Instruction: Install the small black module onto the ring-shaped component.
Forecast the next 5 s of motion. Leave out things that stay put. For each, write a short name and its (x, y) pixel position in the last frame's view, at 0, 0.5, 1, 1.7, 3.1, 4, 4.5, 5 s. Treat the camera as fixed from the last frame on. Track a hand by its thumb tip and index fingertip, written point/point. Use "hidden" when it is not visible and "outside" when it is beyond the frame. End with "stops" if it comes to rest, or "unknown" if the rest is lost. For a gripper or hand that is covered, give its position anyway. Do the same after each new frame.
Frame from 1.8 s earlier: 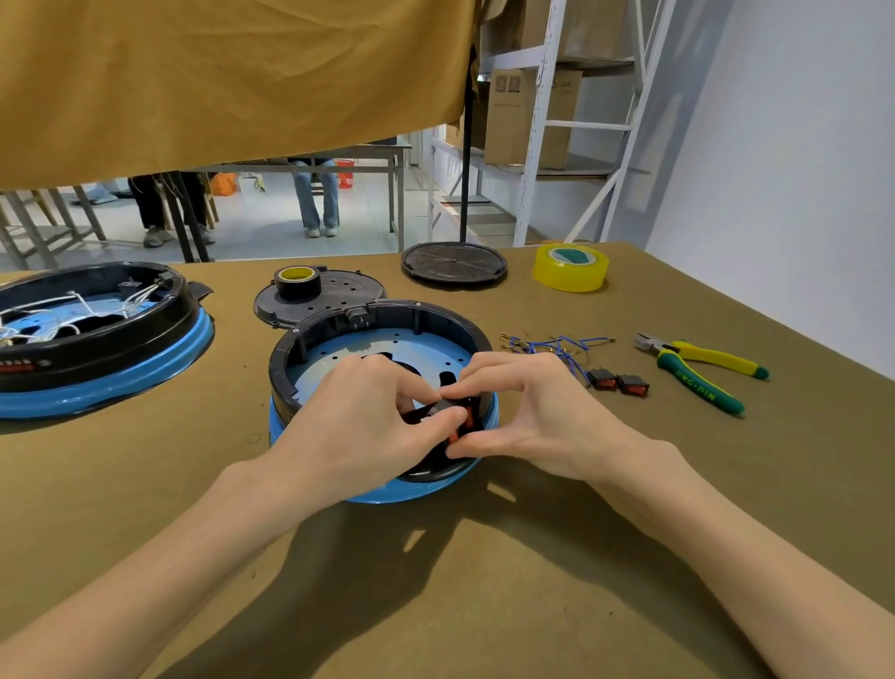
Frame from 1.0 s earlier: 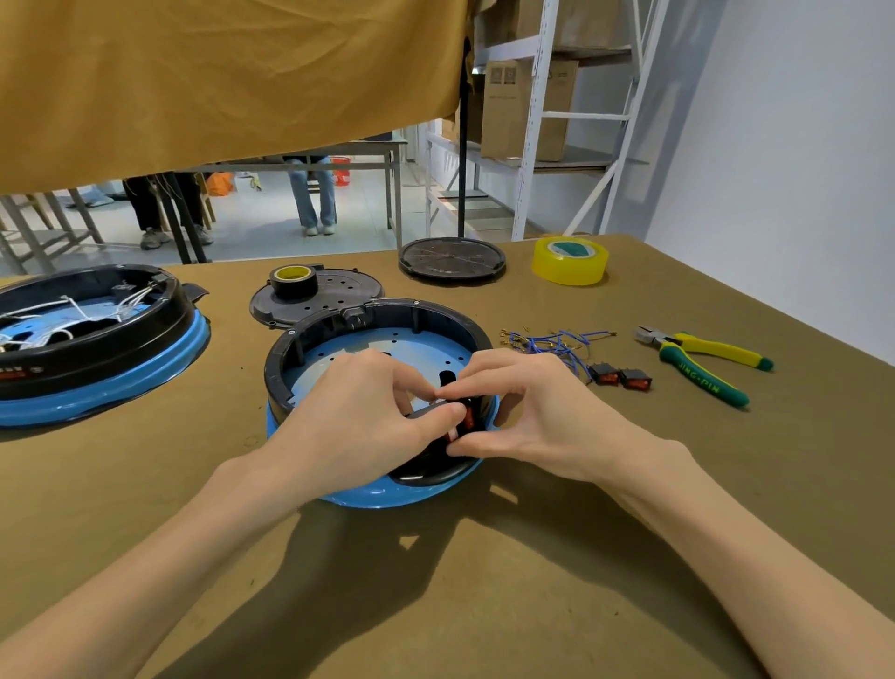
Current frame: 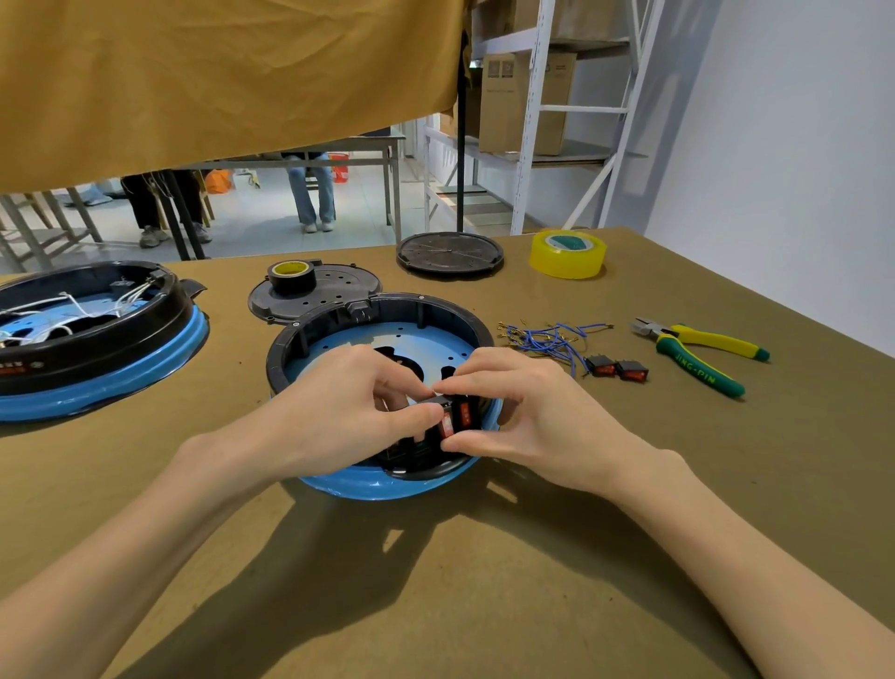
black and blue ring-shaped housing: (382, 393) (380, 394) (378, 392) (378, 393) (355, 400) stops
small black module with red rocker: (443, 417) (427, 425) (432, 421) (436, 421) (453, 402) (442, 416) stops
left hand: (443, 399)/(454, 398) (429, 406)/(447, 405) (432, 399)/(446, 405) (432, 401)/(447, 414) (427, 398)/(436, 419) (433, 403)/(438, 377) stops
right hand: (445, 437)/(432, 377) (440, 434)/(474, 441) (446, 436)/(470, 430) (439, 427)/(460, 433) (453, 414)/(458, 399) (433, 427)/(436, 408) (442, 429)/(430, 399) (439, 437)/(461, 398)

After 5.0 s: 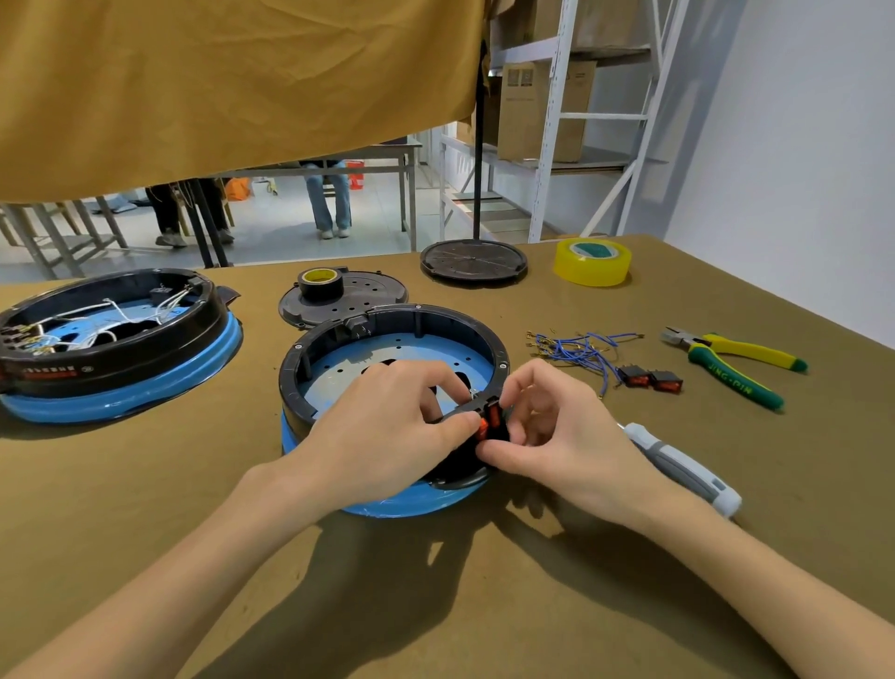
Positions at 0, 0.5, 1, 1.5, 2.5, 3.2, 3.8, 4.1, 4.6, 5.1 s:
small black module with red rocker: (633, 375) (633, 375) hidden hidden (473, 427) stops
left hand: (478, 404)/(475, 389) (478, 403)/(475, 378) (479, 406)/(478, 385) (479, 411)/(478, 388) (480, 439)/(480, 381) (476, 439)/(473, 398) (478, 414)/(475, 399) (477, 413)/(477, 405) (472, 411)/(476, 411) (469, 410)/(473, 412)
right hand: (478, 446)/(501, 406) (473, 440)/(508, 417) (578, 354)/(582, 352) (619, 361)/(621, 352) (472, 440)/(478, 419) (468, 442)/(477, 421) (488, 446)/(470, 410) (484, 437)/(465, 412) (491, 440)/(464, 402) (484, 444)/(482, 384)

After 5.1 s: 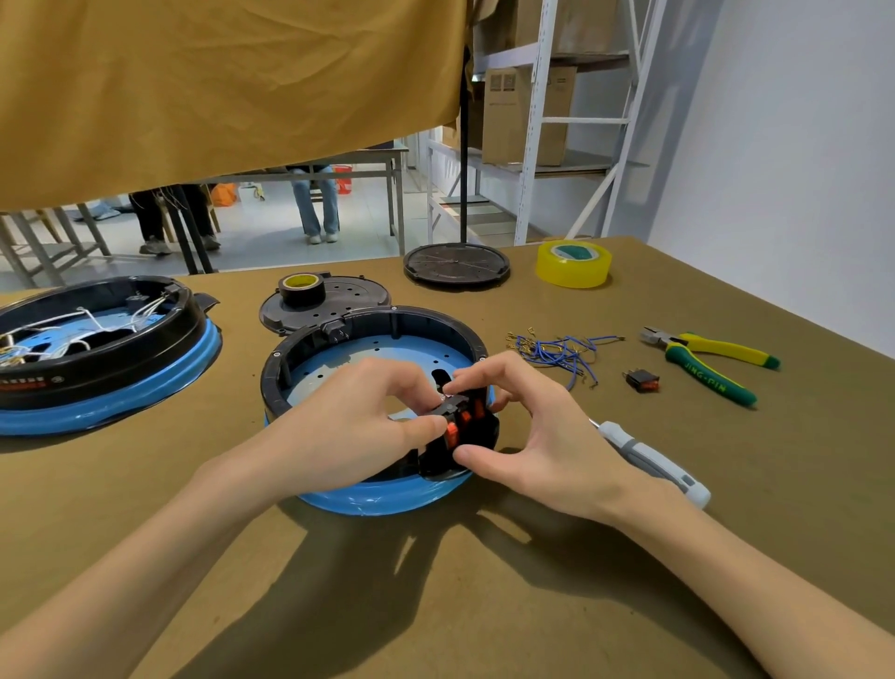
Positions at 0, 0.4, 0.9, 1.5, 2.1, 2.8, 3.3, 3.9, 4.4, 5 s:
small black module with red rocker: (447, 433) (458, 433) (465, 412) (454, 421) (457, 434) (448, 430) (445, 435) (451, 433) (449, 429) (462, 417)
left hand: (445, 413)/(448, 416) (439, 409)/(448, 410) (457, 421)/(466, 390) (466, 436)/(449, 418) (451, 445)/(447, 423) (448, 439)/(445, 404) (451, 416)/(444, 411) (453, 410)/(446, 402) (453, 413)/(441, 392) (454, 415)/(442, 400)
right hand: (459, 447)/(457, 387) (449, 440)/(484, 448) (463, 432)/(473, 385) (466, 412)/(447, 385) (469, 442)/(465, 424) (449, 446)/(450, 415) (446, 450)/(448, 418) (459, 442)/(448, 387) (461, 437)/(450, 392) (447, 439)/(450, 394)

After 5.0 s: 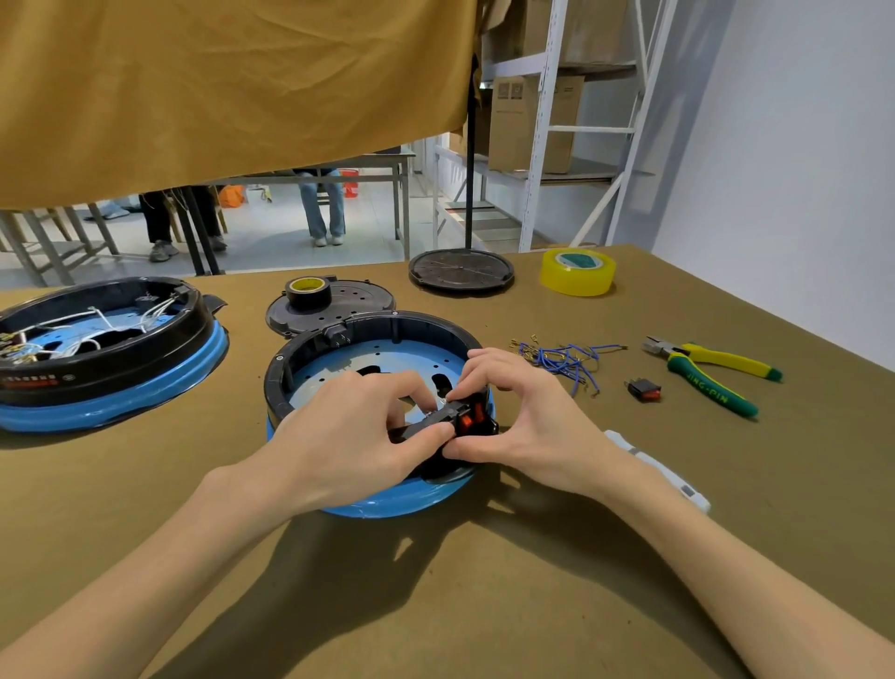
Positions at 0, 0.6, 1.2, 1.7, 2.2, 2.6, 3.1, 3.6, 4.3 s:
small black module with red rocker: (475, 416) (468, 416) (469, 421) (465, 427) (457, 432) hidden hidden hidden hidden
small black module with red rocker: (464, 423) (452, 434) (450, 437) (448, 439) (438, 444) hidden hidden hidden hidden
small black module with red rocker: (643, 391) (643, 391) hidden hidden (492, 414) (470, 427) (458, 402) (471, 427) (450, 440)
left hand: (456, 421)/(445, 406) (461, 416)/(446, 396) (474, 420)/(436, 405) (455, 449)/(442, 417) (414, 466)/(423, 410) (456, 448)/(463, 402) (450, 428)/(445, 401) (438, 436)/(449, 407) (440, 444)/(447, 393)
right hand: (449, 444)/(452, 400) (474, 424)/(459, 391) (599, 374)/(610, 353) (599, 362)/(610, 354) (475, 432)/(490, 404) (459, 437)/(467, 430) (481, 419)/(457, 385) (479, 438)/(477, 406) (457, 445)/(449, 426)

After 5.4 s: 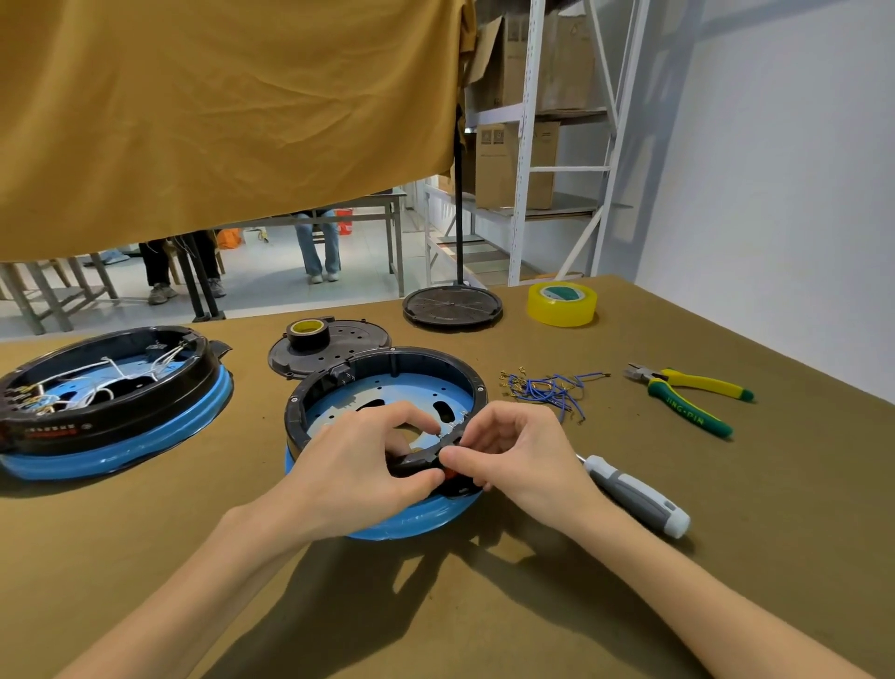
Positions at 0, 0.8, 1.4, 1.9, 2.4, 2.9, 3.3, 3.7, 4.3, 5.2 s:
small black module with red rocker: hidden hidden hidden hidden (446, 461) (430, 467) (418, 471) (414, 481) (415, 483) (433, 475)
small black module with red rocker: (445, 470) (441, 464) (440, 467) (439, 469) (425, 471) (408, 475) (395, 478) (390, 487) (391, 489) (411, 484)
left hand: (448, 465)/(445, 420) (450, 453)/(445, 409) (448, 448)/(413, 472) (440, 454)/(402, 481) (427, 453)/(395, 482) (395, 416)/(361, 470) (382, 411)/(345, 466) (400, 424)/(389, 459) (395, 422)/(370, 471) (421, 462)/(400, 469)
right hand: (440, 451)/(459, 449) (445, 449)/(457, 451) (445, 471)/(445, 465) (442, 473)/(437, 468) (455, 434)/(451, 418) (394, 463)/(400, 411) (420, 430)/(428, 436) (409, 463)/(419, 428) (422, 451)/(443, 447) (425, 457)/(445, 445)

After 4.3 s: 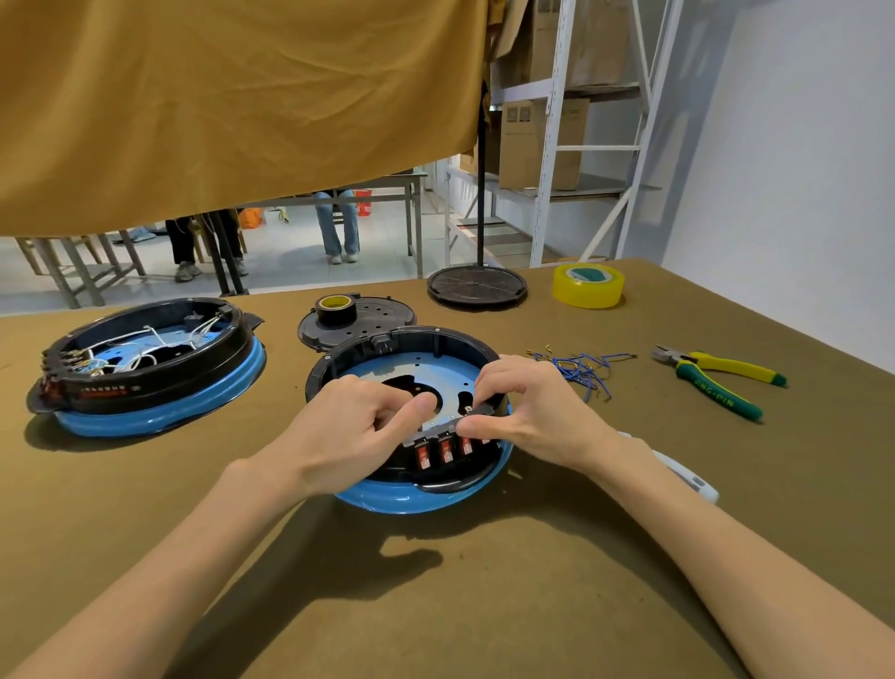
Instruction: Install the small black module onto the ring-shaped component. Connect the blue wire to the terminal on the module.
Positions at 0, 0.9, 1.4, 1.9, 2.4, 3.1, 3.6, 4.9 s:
black and blue ring-shaped housing: (408, 417) (409, 416) (410, 419) (412, 418) (434, 424) (436, 424) (436, 424) (408, 452)
small black module with red rocker: (466, 445) hidden hidden (488, 433) (519, 436) (519, 437) (519, 437) hidden
small black module with red rocker: (446, 451) (463, 444) (447, 459) (473, 443) (504, 448) (505, 448) (505, 448) hidden
small black module with red rocker: (424, 455) (443, 452) (424, 466) (454, 453) (485, 458) (488, 458) (488, 458) hidden
blue wire with brass terminals: hidden hidden hidden hidden hidden (519, 287) (455, 337) (456, 388)
left hand: (431, 389)/(402, 438) (456, 428)/(433, 437) (456, 438)/(430, 443) (465, 432)/(441, 436) (485, 423)/(473, 435) (434, 367)/(444, 382) (430, 350)/(425, 339) (458, 395)/(465, 394)
right hand: (454, 420)/(473, 418) (457, 425)/(475, 416) (458, 435)/(490, 422) (519, 353)/(522, 352) (558, 363)/(562, 362) (545, 299)/(540, 300) (485, 351)/(475, 324) (471, 363)/(470, 356)

